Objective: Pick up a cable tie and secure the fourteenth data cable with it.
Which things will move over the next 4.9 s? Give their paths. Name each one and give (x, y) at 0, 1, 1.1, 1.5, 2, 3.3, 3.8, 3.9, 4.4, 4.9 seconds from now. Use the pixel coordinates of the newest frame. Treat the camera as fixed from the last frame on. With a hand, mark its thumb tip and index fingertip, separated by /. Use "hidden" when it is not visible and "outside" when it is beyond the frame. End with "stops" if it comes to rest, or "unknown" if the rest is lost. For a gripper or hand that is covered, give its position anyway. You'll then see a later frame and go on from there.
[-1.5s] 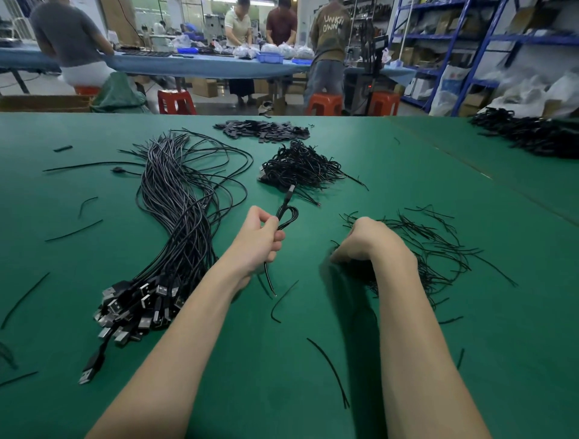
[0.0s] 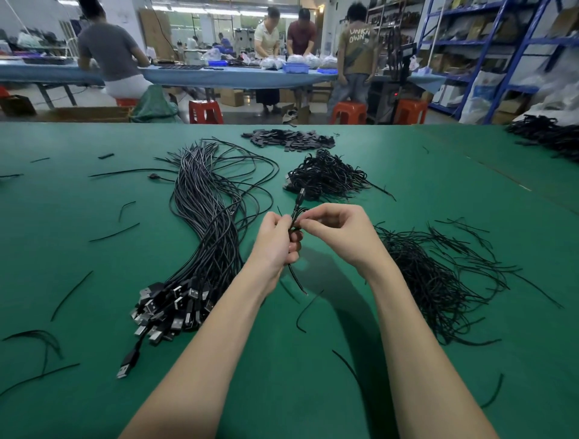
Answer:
black USB data cable: (295, 220) (289, 228) (289, 229) (294, 228) (295, 226) (289, 220) (287, 222) (284, 221) (286, 219) (283, 223)
black twist tie: (297, 224) (302, 215) (300, 216) (305, 219) (302, 209) (303, 209) (299, 209) (297, 210) (297, 212) (292, 219)
left hand: (288, 219)/(285, 224) (306, 220)/(296, 221) (305, 224)/(300, 221) (307, 225)/(304, 222) (300, 205)/(299, 213) (298, 207)/(292, 200) (295, 210)/(289, 202) (291, 208)/(286, 203) (294, 210)/(288, 201) (291, 214)/(290, 213)
right hand: (304, 224)/(300, 223) (307, 219)/(305, 217) (309, 224)/(303, 222) (307, 217)/(308, 221) (304, 211)/(307, 214) (303, 214)/(306, 204) (299, 211)/(300, 208) (298, 217)/(297, 207) (297, 212)/(297, 215) (296, 221)/(295, 216)

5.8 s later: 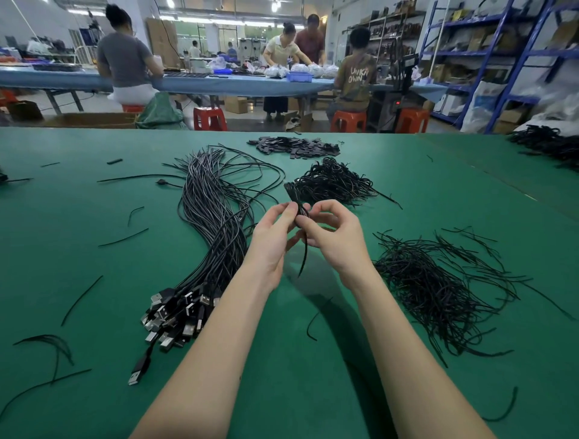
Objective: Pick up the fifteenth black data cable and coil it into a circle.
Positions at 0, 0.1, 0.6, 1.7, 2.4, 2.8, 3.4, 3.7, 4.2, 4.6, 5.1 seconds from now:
black USB data cable: hidden hidden hidden hidden (265, 267) (298, 228) (297, 244) (312, 228) (303, 241) (324, 239) (319, 269)
left hand: (295, 206)/(300, 206) (293, 211)/(296, 206) (283, 226)/(287, 229) (259, 203)/(270, 226) (267, 229)/(278, 244) (298, 230)/(289, 243) (295, 194)/(299, 209) (281, 179)/(290, 186) (258, 192)/(254, 199) (263, 208)/(255, 212) (258, 193)/(261, 210)
right hand: (299, 219)/(310, 217) (303, 216)/(313, 214) (308, 212)/(311, 210) (268, 271)/(261, 267) (279, 275)/(273, 269) (318, 230)/(319, 228) (287, 249)/(282, 257) (307, 227)/(312, 253) (308, 255)/(319, 283) (339, 237)/(335, 267) (341, 257)/(339, 285)

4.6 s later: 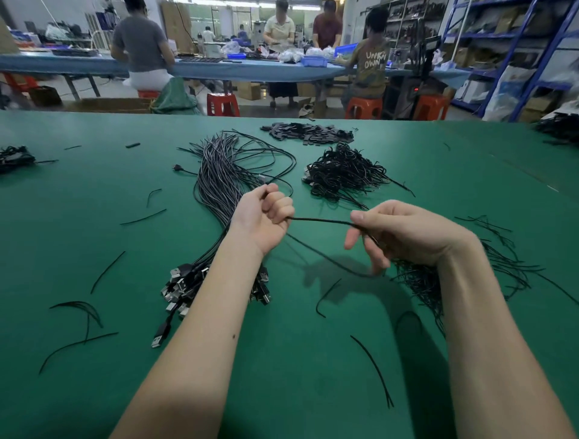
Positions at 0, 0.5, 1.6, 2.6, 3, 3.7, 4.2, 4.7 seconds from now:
black USB data cable: (335, 222) (329, 250) (334, 206) (296, 201) (300, 210) (292, 201) (319, 216) (322, 209)
left hand: (276, 191)/(268, 194) (271, 176)/(274, 193) (315, 196)/(336, 212) (283, 178)/(312, 179) (304, 189)/(315, 203) (284, 181)/(311, 186) (305, 181)/(311, 196) (310, 190)/(322, 203)
right hand: (350, 219)/(344, 248) (351, 238)/(348, 265) (339, 198)/(339, 193) (314, 230)/(311, 230) (347, 239)/(326, 245) (306, 235)/(293, 238) (320, 200)/(314, 196) (328, 194)/(323, 189)

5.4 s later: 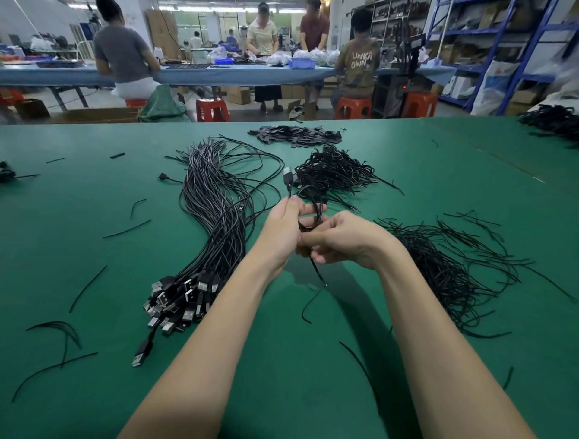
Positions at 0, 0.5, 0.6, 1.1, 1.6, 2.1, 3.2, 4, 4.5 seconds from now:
black USB data cable: (310, 213) (321, 212) (323, 212) (311, 213) (305, 208) (307, 211) (292, 206) (325, 254) (297, 221)
black twist tie: hidden hidden hidden hidden (359, 248) (331, 219) (300, 213) (328, 245) (293, 210)
left hand: (294, 197)/(302, 209) (319, 213)/(328, 216) (323, 211)/(327, 217) (303, 213)/(302, 218) (298, 215)/(294, 215) (298, 213)/(296, 217) (284, 201)/(286, 207) (325, 249)/(316, 252) (292, 215)/(289, 219)
right hand: (292, 242)/(301, 251) (312, 198)/(314, 207) (317, 195)/(322, 203) (352, 218)/(349, 220) (366, 247)/(363, 245) (325, 198)/(324, 204) (308, 216)/(308, 208) (331, 248)/(329, 235) (303, 214)/(308, 205)

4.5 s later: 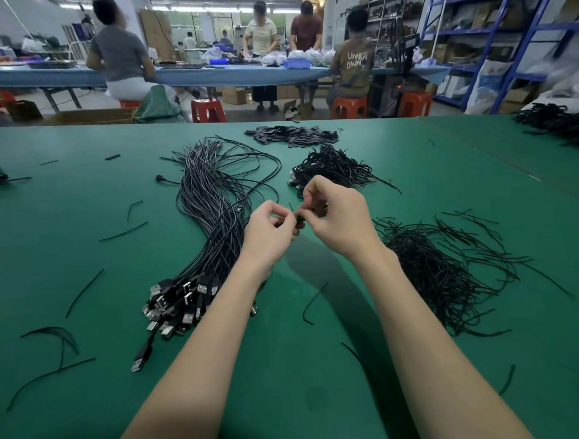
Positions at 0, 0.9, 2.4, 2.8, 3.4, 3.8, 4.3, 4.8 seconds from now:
black USB data cable: (298, 222) (299, 225) (289, 214) (288, 214) (286, 214) (285, 215) (282, 216) (291, 213)
left hand: (293, 216)/(289, 220) (298, 208)/(300, 214) (293, 204)/(288, 202) (293, 206)/(286, 203) (289, 205)/(284, 202) (289, 207)/(286, 203) (287, 208)/(289, 207) (293, 209)/(289, 204)
right hand: (304, 214)/(309, 205) (309, 210)/(309, 209) (299, 204)/(301, 204) (302, 209)/(301, 200) (301, 212)/(302, 200) (300, 211)/(298, 214) (304, 217)/(297, 206) (298, 212)/(299, 213)

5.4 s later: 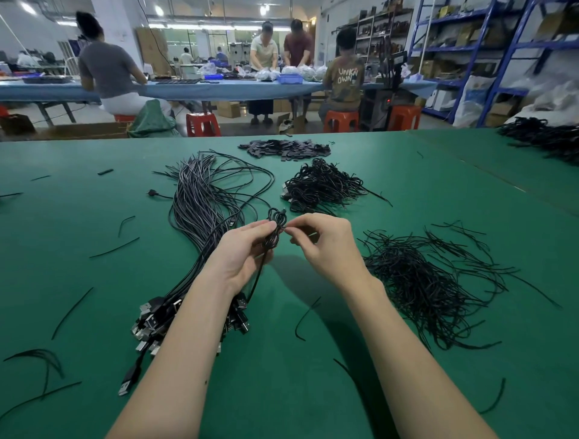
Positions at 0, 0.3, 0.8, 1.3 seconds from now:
black USB data cable: (274, 230) (278, 229) (295, 187) (302, 194)
left hand: (275, 227)/(275, 226) (284, 222)/(280, 217) (295, 183)/(283, 186) (300, 190)/(293, 200)
right hand: (291, 226)/(289, 227) (291, 230)/(289, 233) (334, 224)/(322, 245) (326, 224)/(318, 248)

